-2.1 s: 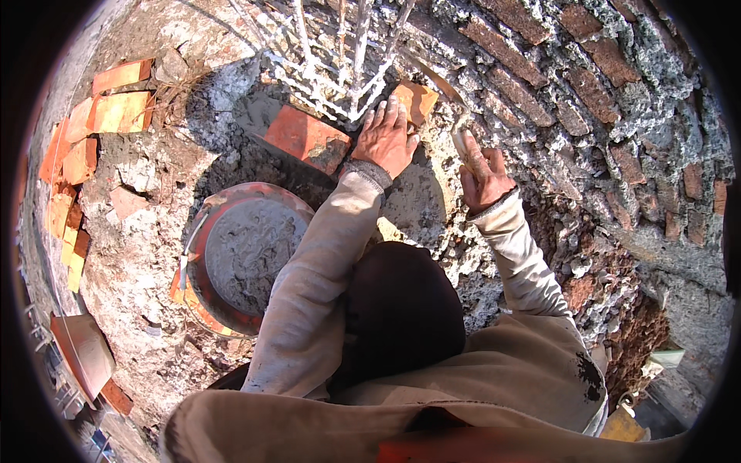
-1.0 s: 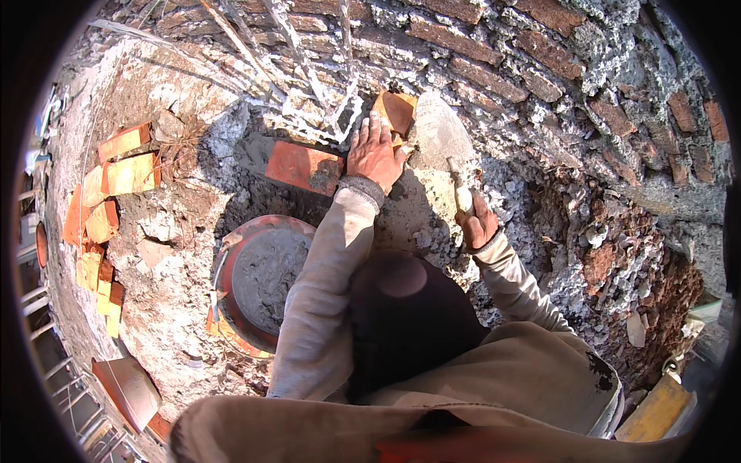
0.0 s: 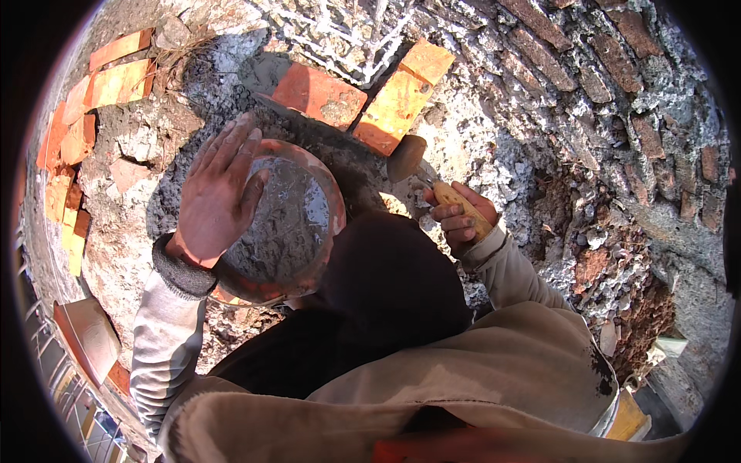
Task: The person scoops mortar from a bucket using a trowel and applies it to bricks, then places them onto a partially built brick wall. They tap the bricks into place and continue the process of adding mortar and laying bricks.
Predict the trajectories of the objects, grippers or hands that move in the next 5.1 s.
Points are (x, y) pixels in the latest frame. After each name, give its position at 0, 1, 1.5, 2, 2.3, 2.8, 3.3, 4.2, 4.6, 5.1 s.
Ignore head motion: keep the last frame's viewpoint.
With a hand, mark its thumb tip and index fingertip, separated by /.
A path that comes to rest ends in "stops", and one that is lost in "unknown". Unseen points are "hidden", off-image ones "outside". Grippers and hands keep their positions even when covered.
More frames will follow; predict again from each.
steel trowel with wooden handle: (415, 164) (322, 72) (314, 66) (259, 43) (196, 65) outside outside outside hidden hidden
orange brick piece: (58, 194) (58, 194) (58, 194) (58, 194) (58, 193) (66, 176) (249, 51) (209, 115) (179, 131) (185, 114)
left hand: (257, 172)/(258, 129) (320, 106)/(286, 85) (299, 102)/(288, 86) (120, 134)/(112, 138) (77, 180)/(45, 190) (88, 172)/(66, 184) (263, 38)/(251, 53) (211, 112)/(221, 104) (180, 122)/(198, 116) (186, 104)/(202, 97)
right hand: (463, 180)/(433, 189) (380, 131)/(369, 89) (360, 129)/(344, 88) (343, 125)/(337, 59) (279, 156)/(274, 83) (348, 124)/(364, 39) (410, 144)/(420, 75) (307, 113)/(307, 60) (272, 118)/(276, 77) (276, 109)/(285, 70)

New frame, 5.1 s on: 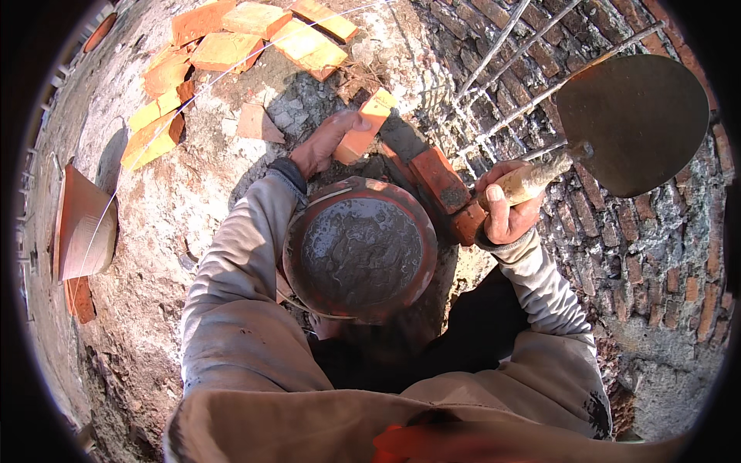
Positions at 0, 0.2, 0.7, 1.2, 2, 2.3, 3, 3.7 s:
steel trowel with wooden handle: (619, 131) (481, 104) (515, 89) (511, 82) (455, 101) (451, 107) (430, 109) (430, 122)
orange brick piece: (365, 126) (422, 103) (399, 108) (411, 102) (398, 125) (407, 133) (398, 131) (407, 133)
left hand: (368, 119)/(372, 123) (417, 93)/(422, 97) (398, 107)/(396, 87) (410, 113)/(409, 77) (397, 122)/(379, 118) (398, 129)/(391, 129) (392, 129)/(388, 128) (373, 108)/(365, 114)
right hand: (488, 185)/(500, 168) (484, 174)/(500, 160) (491, 186)/(507, 164) (482, 176)/(501, 155) (472, 183)/(484, 166) (474, 187)/(485, 175) (454, 178)/(458, 153) (451, 176)/(452, 153)

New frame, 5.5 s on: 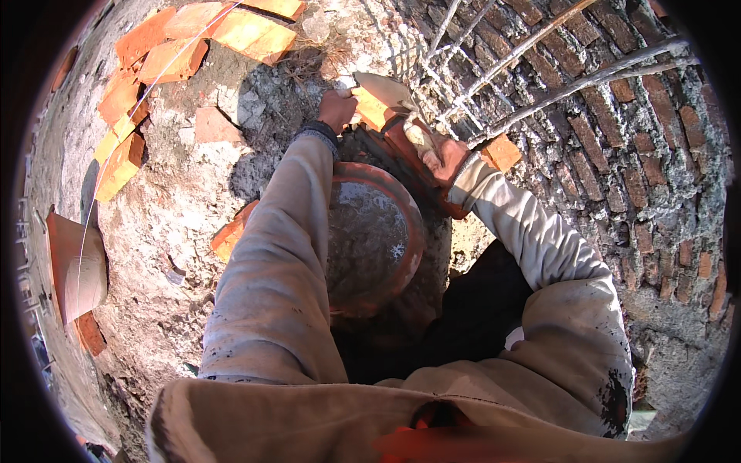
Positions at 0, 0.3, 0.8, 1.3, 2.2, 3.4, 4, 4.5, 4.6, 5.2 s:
steel trowel with wooden handle: (391, 97) (388, 149) (399, 165) (427, 115) (336, 265) (351, 237) (378, 255) (390, 238) (403, 194) (403, 86)
red mortar bucket: (365, 237) (365, 237) (365, 237) (365, 237) (318, 250) (323, 251) (332, 250) (325, 245) (337, 236) (337, 236)
left hand: (354, 98)/(353, 97) (305, 101)/(303, 112) (303, 118)/(303, 121) (343, 127)/(343, 114) (271, 225)/(276, 216) (276, 223)/(286, 224) (294, 223)/(302, 222) (259, 213)/(259, 211) (273, 167)/(273, 160) (341, 84)/(351, 91)
right hand: (426, 150)/(427, 140) (419, 209)/(415, 180) (421, 212)/(428, 194) (458, 177)/(452, 150) (376, 306)/(377, 298) (418, 277)/(413, 250) (416, 276)/(423, 260) (458, 266)/(450, 256) (473, 226)/(459, 220) (441, 105)/(428, 106)

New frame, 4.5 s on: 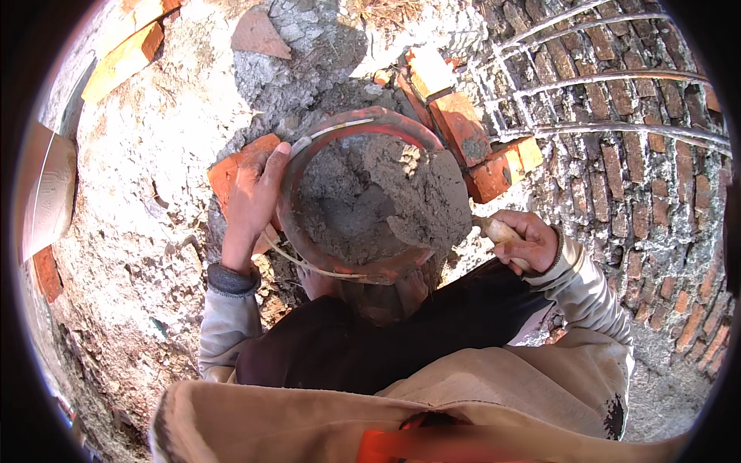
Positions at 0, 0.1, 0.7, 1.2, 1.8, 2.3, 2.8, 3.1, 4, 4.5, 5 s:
steel trowel with wooden handle: (431, 206) (458, 165) (481, 62) (484, 88) (448, 162) (369, 230) (450, 195) (491, 114) (483, 90) (493, 108) (512, 176)
red mortar bucket: (365, 197) (392, 189) (392, 189) (392, 189) (392, 189) (363, 205) (395, 199) stops
left hand: (286, 144)/(280, 143) (326, 94)/(318, 89) (400, 39)/(400, 49) (414, 48)/(406, 57) (319, 81)/(328, 76) (242, 153)/(273, 133) (324, 101)/(343, 89) (430, 77)/(432, 91) (428, 76)/(437, 89) (429, 78)/(432, 90) (474, 142)/(461, 141)
right hand: (498, 249)/(487, 238) (523, 214)/(504, 205) (515, 95)/(495, 89) (514, 132)/(503, 117) (522, 219)/(511, 179) (421, 270)/(409, 241) (518, 255)/(502, 223) (511, 189)/(511, 160) (542, 108)/(525, 101) (526, 128)/(508, 122) (558, 211)/(544, 194)

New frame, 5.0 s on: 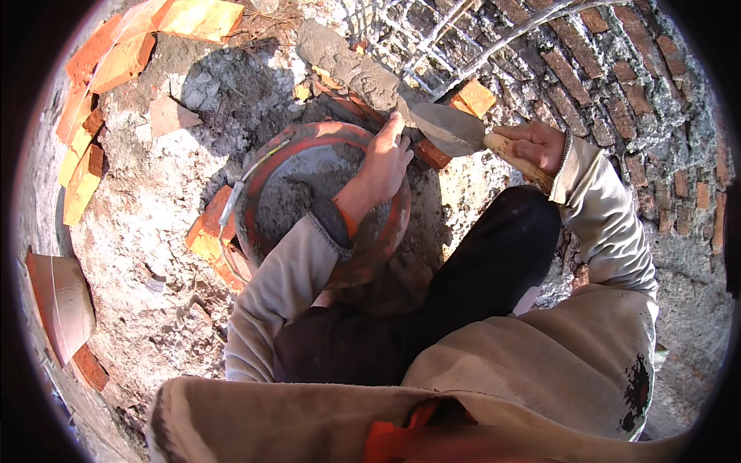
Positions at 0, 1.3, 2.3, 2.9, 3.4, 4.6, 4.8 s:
steel trowel with wooden handle: (454, 131) (359, 217) (443, 158) (461, 139) (499, 149) (449, 135) (384, 172)
red mortar bucket: (322, 203) (328, 201) (327, 203) (329, 204) (327, 202) (322, 208) (340, 197)
left hand: (400, 113)/(398, 116) (222, 229)/(248, 203) (221, 231)/(243, 208) (219, 232)/(240, 208) (222, 231)/(242, 208) (220, 238)/(243, 214) (238, 221)/(261, 195)
right hand: (518, 147)/(500, 135) (423, 253)/(414, 240) (449, 229)/(446, 226) (469, 183)/(446, 176) (543, 196)/(541, 169) (495, 138)/(496, 122) (478, 189)/(458, 158)

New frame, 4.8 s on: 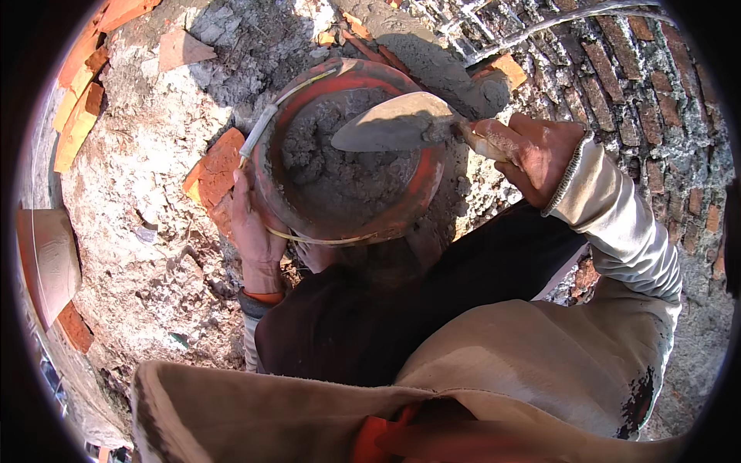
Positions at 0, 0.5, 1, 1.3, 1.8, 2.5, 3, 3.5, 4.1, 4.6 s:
steel trowel with wooden handle: (403, 125) (370, 192) (429, 158) (526, 110) (570, 87) (526, 87) (547, 50) (505, 69) (508, 111) (479, 119)
red mortar bucket: (350, 150) (349, 154) (333, 157) (339, 155) (344, 156) (335, 160) (335, 159) (335, 159) (320, 161) (325, 162)
left hand: (237, 172)/(263, 146) (253, 163)/(272, 137) (221, 186)/(247, 158) (220, 185)/(243, 157) (219, 185)/(243, 156) (217, 188)/(243, 163) (219, 185)/(244, 158) (218, 187)/(242, 161) (211, 189)/(235, 168) (213, 190)/(235, 167)
right hand: (502, 153)/(484, 118) (444, 201)/(428, 184) (522, 202)/(502, 185) (563, 156)/(547, 151) (600, 132)/(575, 118) (554, 105)/(552, 116) (578, 102)/(576, 83) (556, 120)/(547, 99) (486, 156)/(498, 149) (462, 188)/(470, 172)

